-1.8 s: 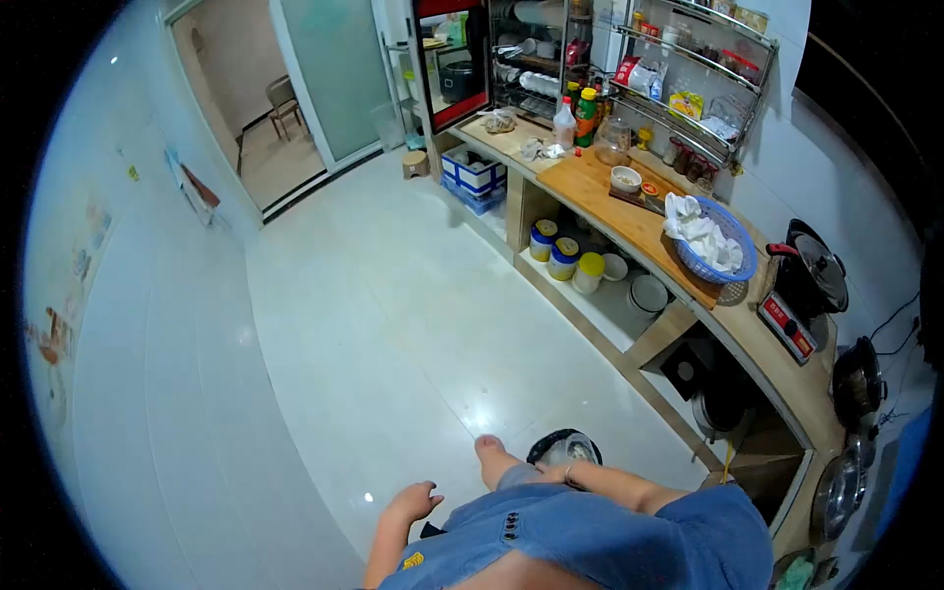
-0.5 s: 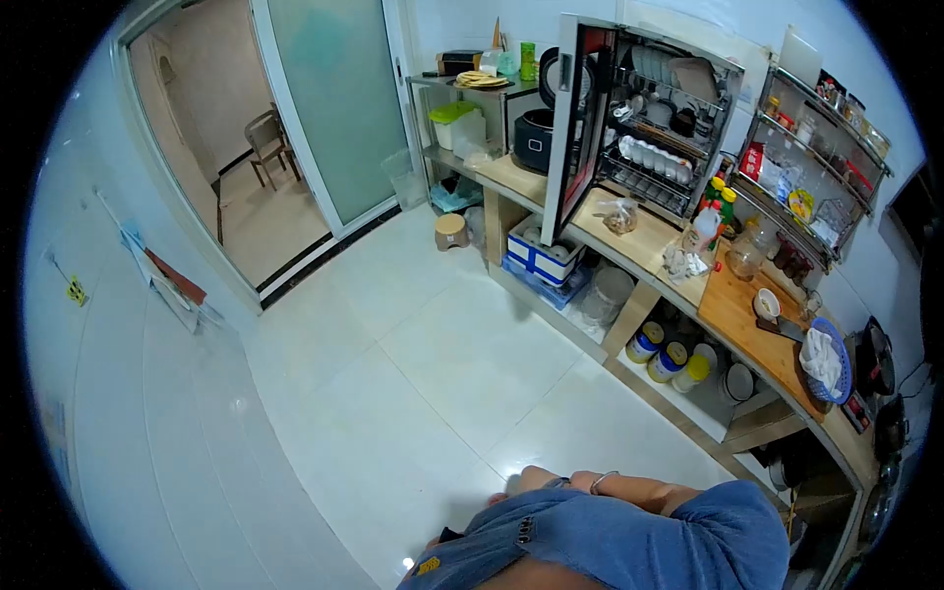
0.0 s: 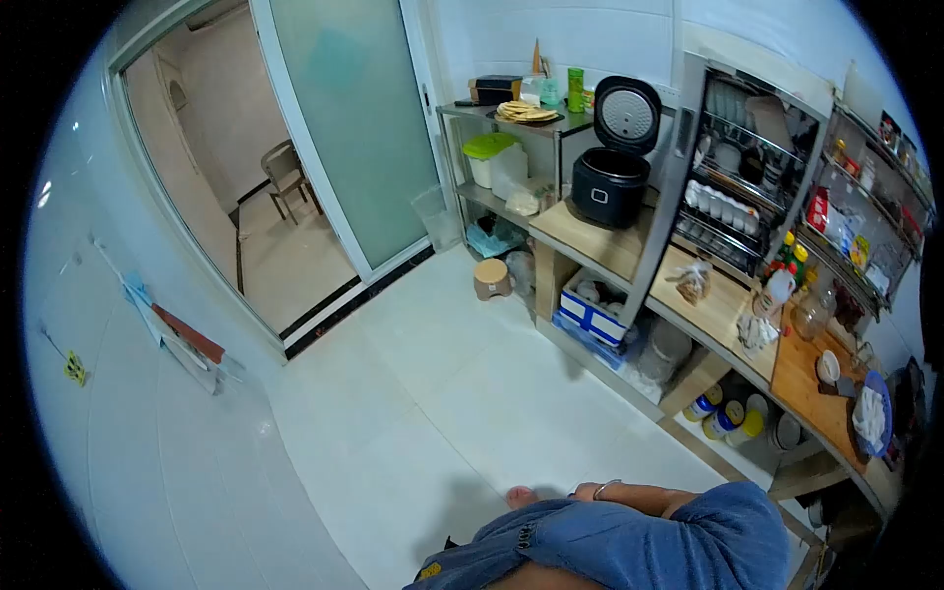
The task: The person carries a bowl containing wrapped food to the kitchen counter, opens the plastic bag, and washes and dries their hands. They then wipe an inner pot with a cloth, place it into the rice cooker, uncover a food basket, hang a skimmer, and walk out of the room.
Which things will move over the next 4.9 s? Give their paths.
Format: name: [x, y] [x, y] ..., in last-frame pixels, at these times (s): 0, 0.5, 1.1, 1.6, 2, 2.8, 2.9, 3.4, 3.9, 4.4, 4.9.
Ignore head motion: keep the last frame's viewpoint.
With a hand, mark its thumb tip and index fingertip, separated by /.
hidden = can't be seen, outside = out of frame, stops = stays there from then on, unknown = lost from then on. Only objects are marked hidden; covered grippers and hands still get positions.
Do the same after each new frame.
left hand: [480, 538]/[476, 542] [410, 478]/[409, 487] [332, 370]/[334, 378] [303, 359]/[304, 358] [280, 338]/[281, 341] [273, 278]/[273, 282] [268, 263]/[269, 267] [258, 257]/[258, 261] [254, 229]/[255, 232] [246, 239]/[246, 242] [236, 240]/[236, 242]
right hand: [565, 504]/[575, 505] [503, 439]/[511, 441] [399, 344]/[417, 353] [354, 297]/[363, 301] [336, 272]/[341, 275] [324, 241]/[326, 245] [312, 230]/[314, 232] [299, 227]/[302, 229] [291, 207]/[292, 210] [268, 194]/[270, 195] [245, 195]/[247, 197]

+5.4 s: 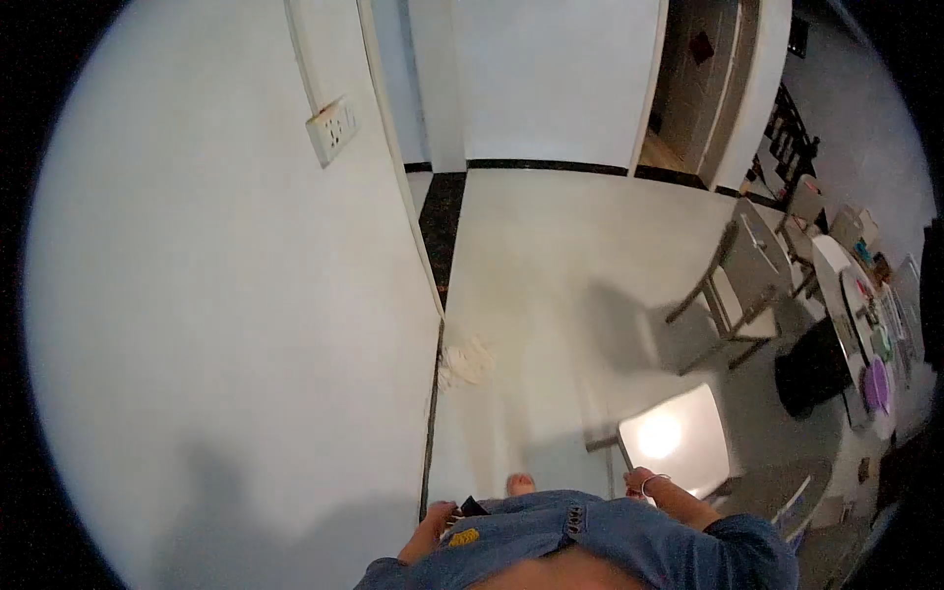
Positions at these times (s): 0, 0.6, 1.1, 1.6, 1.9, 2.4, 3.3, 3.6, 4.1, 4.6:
left hand: [455, 504]/[458, 509] [439, 345]/[440, 353] [449, 256]/[449, 262] [444, 240]/[442, 249] [426, 243]/[428, 248] [385, 217]/[384, 222] [282, 249]/[283, 252] [255, 251]/[254, 254] [222, 253]/[224, 255] [183, 267]/[184, 268]
right hand: [619, 492]/[623, 493] [552, 311]/[557, 319] [564, 272]/[568, 273] [492, 184]/[496, 193] [469, 189]/[470, 194] [431, 171]/[435, 172] [288, 194]/[289, 196] [296, 196]/[297, 194] [231, 220]/[233, 219] [210, 228]/[212, 229]

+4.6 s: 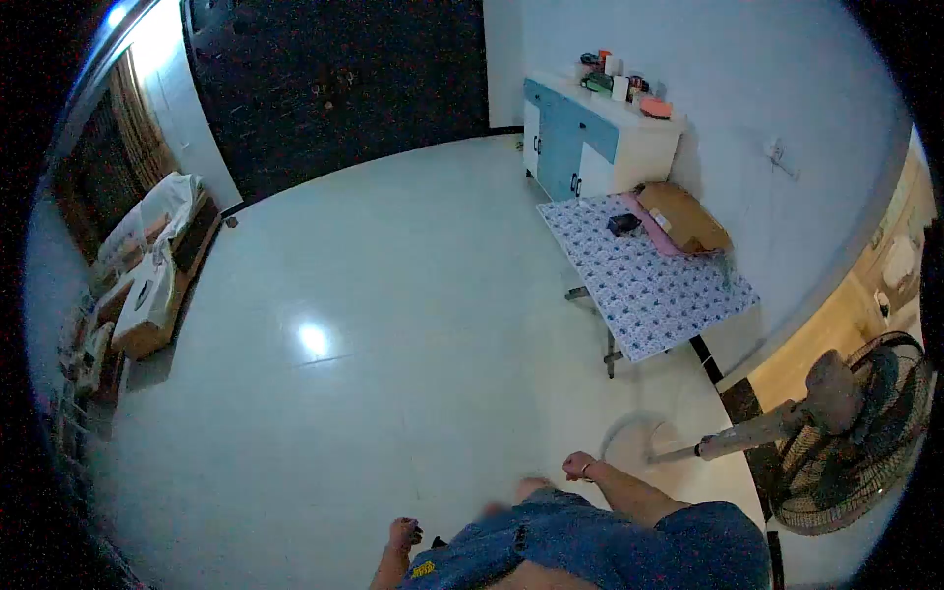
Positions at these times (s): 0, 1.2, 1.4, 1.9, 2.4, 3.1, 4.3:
left hand: [417, 522]/[419, 525] [453, 537]/[454, 543] [492, 570]/[493, 577] outside/[492, 589] outside outside unknown
right hand: [560, 478]/[562, 484] [508, 410]/[505, 409] [453, 429]/[453, 426] [360, 531]/[360, 525] outside outside unknown

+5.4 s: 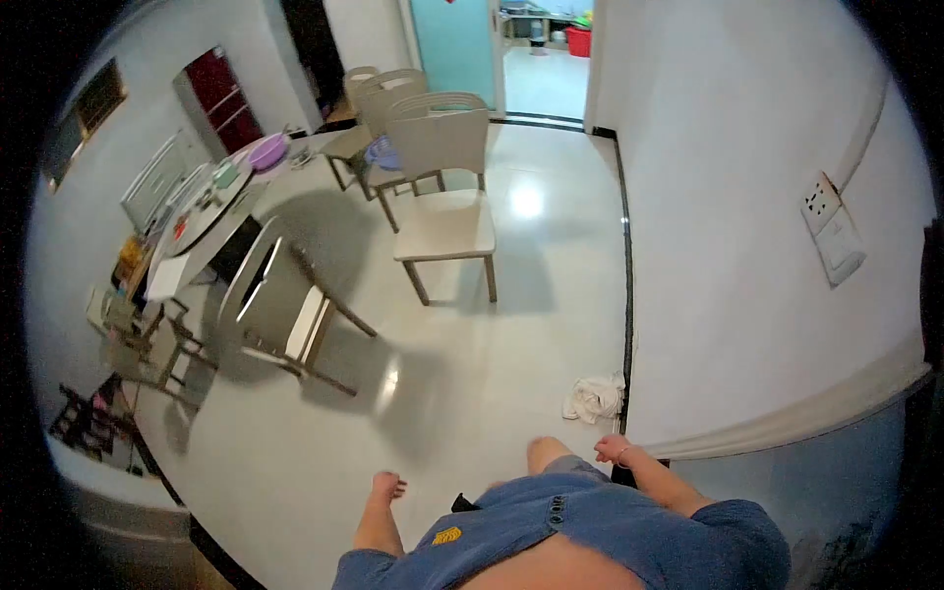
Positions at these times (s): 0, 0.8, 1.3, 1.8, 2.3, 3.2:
left hand: [397, 476]/[401, 479] [464, 285]/[466, 290] [516, 158]/[516, 164] [519, 134]/[517, 140] [509, 111]/[506, 112] [484, 112]/[485, 116]
right hand: [593, 452]/[597, 457] [570, 248]/[572, 255] [598, 190]/[598, 195] [597, 130]/[599, 135] [573, 103]/[576, 107] [521, 92]/[522, 93]

